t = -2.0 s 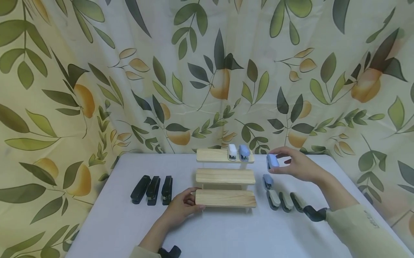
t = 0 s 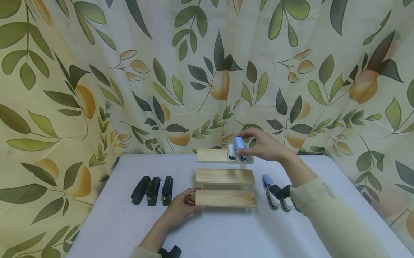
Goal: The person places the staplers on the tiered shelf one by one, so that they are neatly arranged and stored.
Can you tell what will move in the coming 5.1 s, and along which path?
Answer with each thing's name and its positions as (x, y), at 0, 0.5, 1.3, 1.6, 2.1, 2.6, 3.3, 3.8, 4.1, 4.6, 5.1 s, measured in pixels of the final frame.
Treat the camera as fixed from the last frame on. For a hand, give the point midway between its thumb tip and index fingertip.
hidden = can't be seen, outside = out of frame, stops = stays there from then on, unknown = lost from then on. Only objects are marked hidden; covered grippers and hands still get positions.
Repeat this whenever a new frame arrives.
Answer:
small blue stapler: (239, 144) (232, 144) (223, 146) (223, 148) (221, 150) stops
right hand: (244, 145) (235, 144) (228, 147) (226, 149) (224, 151) (224, 152) (224, 150) (229, 147) (236, 143) (252, 141) (265, 147)

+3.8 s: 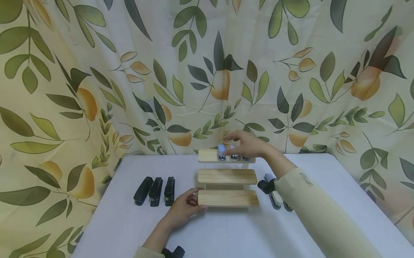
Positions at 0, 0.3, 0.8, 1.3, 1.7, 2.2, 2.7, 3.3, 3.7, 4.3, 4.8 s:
right hand: (230, 146) (237, 143) (254, 141) (266, 146) (273, 155) (274, 169) (273, 178) (272, 179) (272, 179) (273, 178) (274, 172)

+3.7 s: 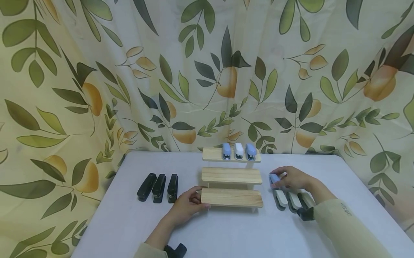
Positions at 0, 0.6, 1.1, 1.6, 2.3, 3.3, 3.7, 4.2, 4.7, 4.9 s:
small blue stapler: (274, 179) (275, 179) (278, 174) (281, 164) (279, 153) (263, 141) (253, 138) (242, 136) (229, 135) (224, 136)
right hand: (277, 180) (278, 179) (280, 172) (282, 164) (281, 152) (265, 141) (255, 138) (243, 137) (231, 138) (226, 138)

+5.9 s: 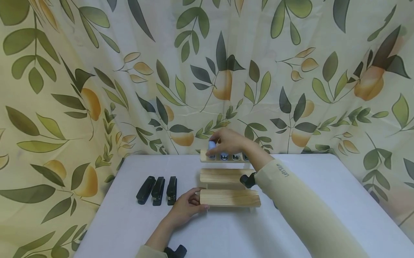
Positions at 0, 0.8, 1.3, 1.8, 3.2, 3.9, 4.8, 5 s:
right hand: (215, 148) (213, 151) (213, 151) (213, 149) (227, 140) (246, 139) (269, 149) (271, 152)

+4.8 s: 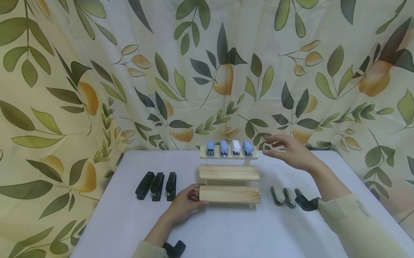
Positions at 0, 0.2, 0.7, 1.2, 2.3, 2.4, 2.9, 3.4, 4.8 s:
right hand: (270, 146) (273, 150) (274, 163) (275, 172) (281, 191) (281, 192) (281, 192) (281, 193) (279, 188)

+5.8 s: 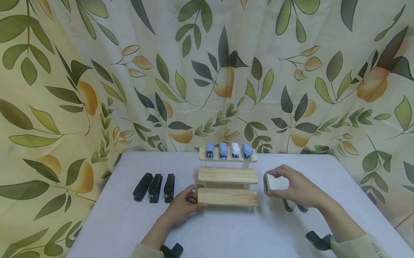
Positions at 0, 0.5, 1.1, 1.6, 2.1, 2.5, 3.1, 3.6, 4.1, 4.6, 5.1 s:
white and grey stapler: (270, 183) (260, 180) (249, 179) (240, 177) (230, 176) (223, 175) (216, 174) (214, 173) (212, 173) stops
right hand: (272, 182) (263, 179) (252, 177) (243, 175) (234, 175) (227, 174) (220, 174) (218, 172) (216, 172) stops

